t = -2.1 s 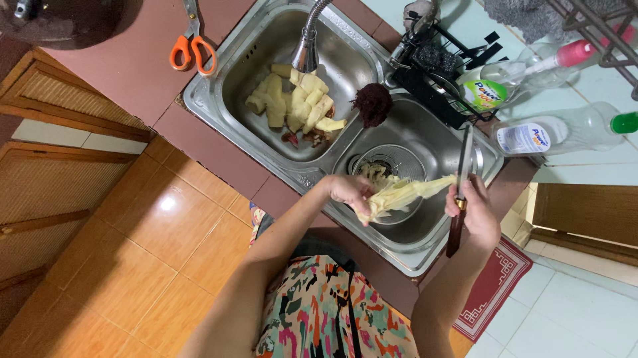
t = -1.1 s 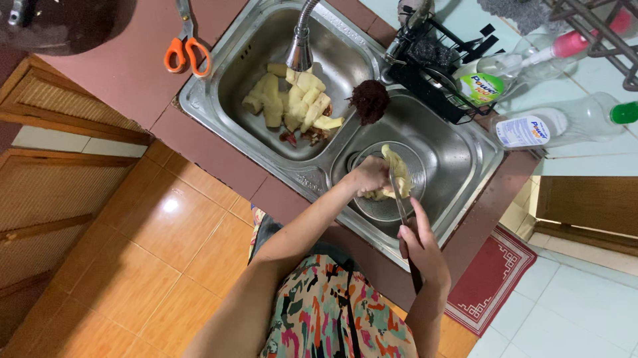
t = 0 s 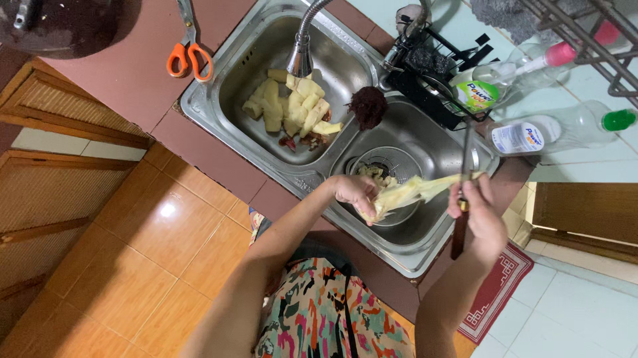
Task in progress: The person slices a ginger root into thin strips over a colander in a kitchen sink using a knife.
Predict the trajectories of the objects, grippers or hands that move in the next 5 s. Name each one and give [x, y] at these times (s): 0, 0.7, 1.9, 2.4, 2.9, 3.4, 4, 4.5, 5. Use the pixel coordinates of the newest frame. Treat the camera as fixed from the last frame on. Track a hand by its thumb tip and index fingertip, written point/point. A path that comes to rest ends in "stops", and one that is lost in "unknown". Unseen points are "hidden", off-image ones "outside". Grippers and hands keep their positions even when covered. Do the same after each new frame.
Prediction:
knife with dark wooden handle: [464, 197] [411, 223] [418, 214] [472, 181] [465, 181] [419, 206] [402, 224] [404, 223] [412, 212]
pale yellow ginger piece: [401, 196] [385, 180] [395, 195] [392, 192] [396, 195] [384, 183] [395, 182] [396, 186] [389, 191]
left hand: [374, 214]/[380, 210] [382, 189]/[385, 181] [387, 207]/[395, 203] [364, 212]/[372, 207] [363, 219]/[365, 216] [383, 192]/[382, 190] [390, 186]/[396, 182] [393, 195]/[398, 192] [382, 200]/[392, 196]
right hand: [466, 183]/[460, 184] [409, 206]/[413, 185] [414, 194]/[407, 187] [477, 169]/[471, 166] [468, 168]/[463, 164] [415, 184]/[424, 170] [401, 220]/[409, 195] [403, 212]/[406, 185] [404, 190]/[400, 188]

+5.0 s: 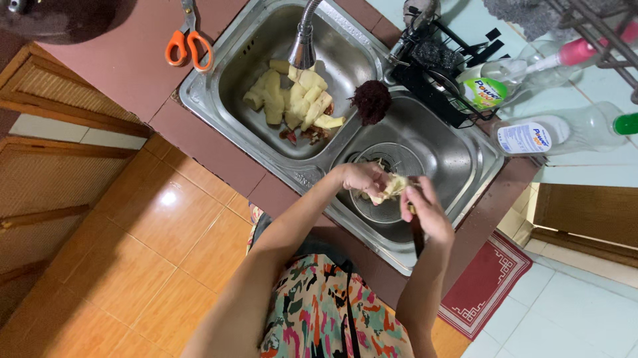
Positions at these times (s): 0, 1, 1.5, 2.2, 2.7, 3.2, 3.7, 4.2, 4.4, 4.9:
knife with dark wooden handle: [413, 210] [414, 212] [376, 243] [398, 219] [395, 229] [391, 231] [397, 224] [430, 194] [405, 208] [385, 228]
pale yellow ginger piece: [391, 188] [384, 185] [386, 185] [391, 185] [386, 167] [391, 176] [391, 191] [365, 195] [368, 183] [383, 178]
left hand: [384, 196]/[394, 193] [372, 191]/[377, 182] [368, 184]/[364, 180] [389, 185]/[386, 185] [389, 189]/[388, 178] [384, 187]/[391, 189] [391, 196]/[391, 199] [356, 205]/[368, 200] [366, 190]/[373, 184] [378, 185]/[386, 179]
right hand: [406, 188]/[402, 186] [419, 196]/[410, 194] [410, 205]/[400, 213] [409, 207]/[399, 205] [392, 226]/[399, 198] [390, 225]/[403, 199] [398, 205]/[400, 183] [436, 179]/[429, 184] [405, 187]/[410, 177] [384, 225]/[398, 199]

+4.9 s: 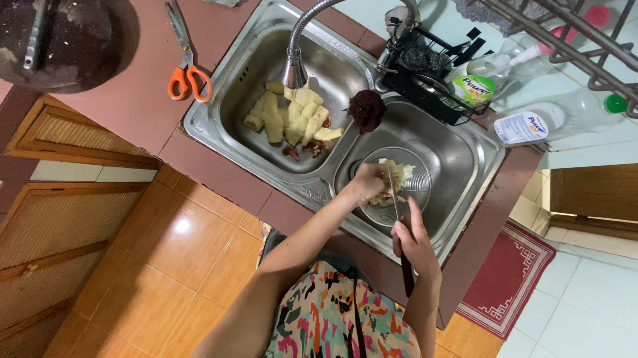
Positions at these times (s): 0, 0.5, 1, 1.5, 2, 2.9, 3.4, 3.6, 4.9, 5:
knife with dark wooden handle: [400, 227] [406, 235] [433, 195] [418, 220] [407, 236] [428, 207] [447, 212] [425, 206] [405, 215] [412, 225]
pale yellow ginger piece: [393, 179] [393, 185] [398, 196] [389, 177] [398, 183] [406, 193] [391, 181] hidden hidden hidden
pale yellow ginger piece: [272, 118] [272, 118] [272, 118] [272, 118] [272, 118] [272, 118] [272, 118] [272, 118] [386, 146] [400, 153]
left hand: [389, 186]/[397, 179] [394, 196]/[394, 196] [381, 215]/[389, 211] [390, 189]/[393, 182] [398, 188]/[401, 183] [394, 207]/[403, 201] [388, 201]/[394, 197] [396, 180]/[398, 178] [388, 141]/[393, 141] [400, 150]/[401, 160]
right hand: [398, 224]/[409, 198] [401, 223]/[411, 192] [434, 181]/[424, 170] [416, 202]/[423, 183] [404, 230]/[415, 201] [422, 191]/[415, 185] [447, 177]/[441, 191] [419, 187]/[423, 187] [406, 207]/[409, 182] [412, 212]/[418, 187]

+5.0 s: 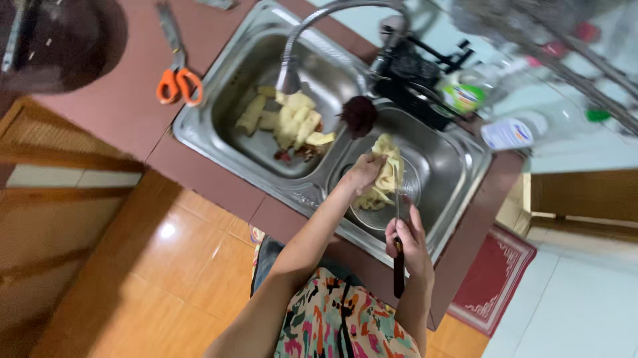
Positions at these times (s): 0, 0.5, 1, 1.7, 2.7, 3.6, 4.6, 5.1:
knife with dark wooden handle: [399, 235] [402, 247] [401, 228] [398, 237] [421, 206] [395, 243] [404, 237] [416, 208]
pale yellow ginger piece: [387, 163] [399, 185] [400, 188] [394, 188] [391, 194] [384, 182] [392, 204] [392, 210]
left hand: [387, 159]/[388, 169] [394, 171]/[397, 172] [388, 175]/[392, 179] [386, 176]/[388, 178] [375, 206]/[375, 203] [383, 203]/[383, 184] [389, 215]/[387, 205] [385, 228]/[388, 213]
right hand: [398, 221]/[404, 197] [407, 227]/[416, 204] [404, 200]/[407, 184] [402, 215]/[413, 196] [430, 189]/[416, 195] [393, 232]/[400, 206] [402, 229]/[408, 205] [418, 191]/[411, 192]

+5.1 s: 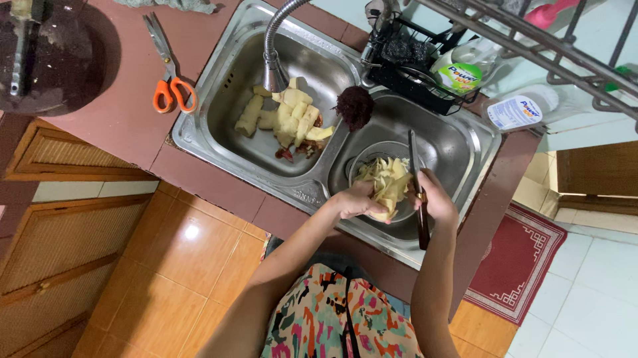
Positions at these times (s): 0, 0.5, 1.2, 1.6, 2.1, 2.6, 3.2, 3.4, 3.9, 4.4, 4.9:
knife with dark wooden handle: [419, 191] [403, 211] [399, 230] [402, 218] [407, 210] [414, 193] [400, 231] [401, 229] [405, 233] [413, 197] [408, 225]
pale yellow ginger piece: [391, 194] [387, 187] [387, 175] [391, 184] [391, 189] [389, 195] [392, 178] [389, 175] [390, 181] [395, 194] [399, 190]
left hand: [386, 212]/[389, 198] [385, 209]/[389, 195] [386, 192]/[392, 180] [391, 196]/[393, 188] [391, 201]/[395, 193] [381, 216]/[386, 202] [391, 187]/[389, 183] [390, 185]/[393, 179] [391, 184]/[393, 180] [391, 209]/[401, 202] [397, 204]/[401, 195]
right hand: [419, 173]/[413, 175] [396, 180]/[391, 181] [397, 232]/[408, 205] [400, 210]/[408, 183] [406, 193]/[400, 182] [405, 176]/[401, 182] [399, 228]/[407, 197] [401, 229]/[411, 202] [405, 223]/[411, 191] [414, 182]/[407, 179] [399, 182]/[393, 186]

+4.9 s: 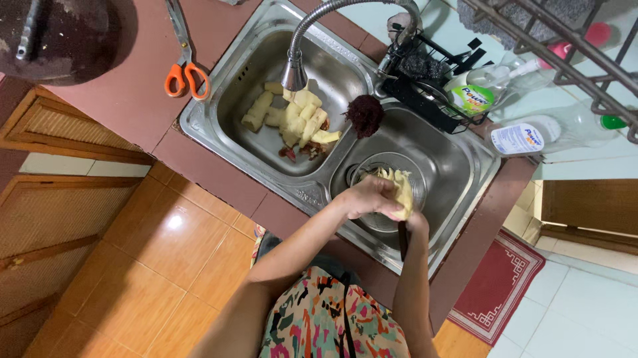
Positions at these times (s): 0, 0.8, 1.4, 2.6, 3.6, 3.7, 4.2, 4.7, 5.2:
knife with dark wooden handle: [403, 233] [401, 238] [405, 225] [457, 221] [398, 237] [394, 235] [399, 203] [400, 210] [408, 202]
pale yellow ginger piece: [400, 198] [394, 188] [396, 203] [367, 183] [374, 169] [376, 174] [402, 176] [401, 180] [395, 192]
left hand: [400, 211]/[404, 203] [392, 195]/[392, 192] [393, 210]/[395, 208] [355, 192]/[369, 177] [370, 172]/[373, 164] [374, 170]/[375, 165] [396, 199]/[394, 192] [401, 200]/[400, 190] [393, 205]/[397, 199]
right hand: [398, 191]/[391, 194] [402, 226]/[412, 200] [407, 214]/[404, 189] [467, 202]/[458, 205] [412, 225]/[401, 217] [408, 222]/[395, 220] [406, 185]/[396, 189] [409, 191]/[399, 187] [412, 188]/[403, 182]

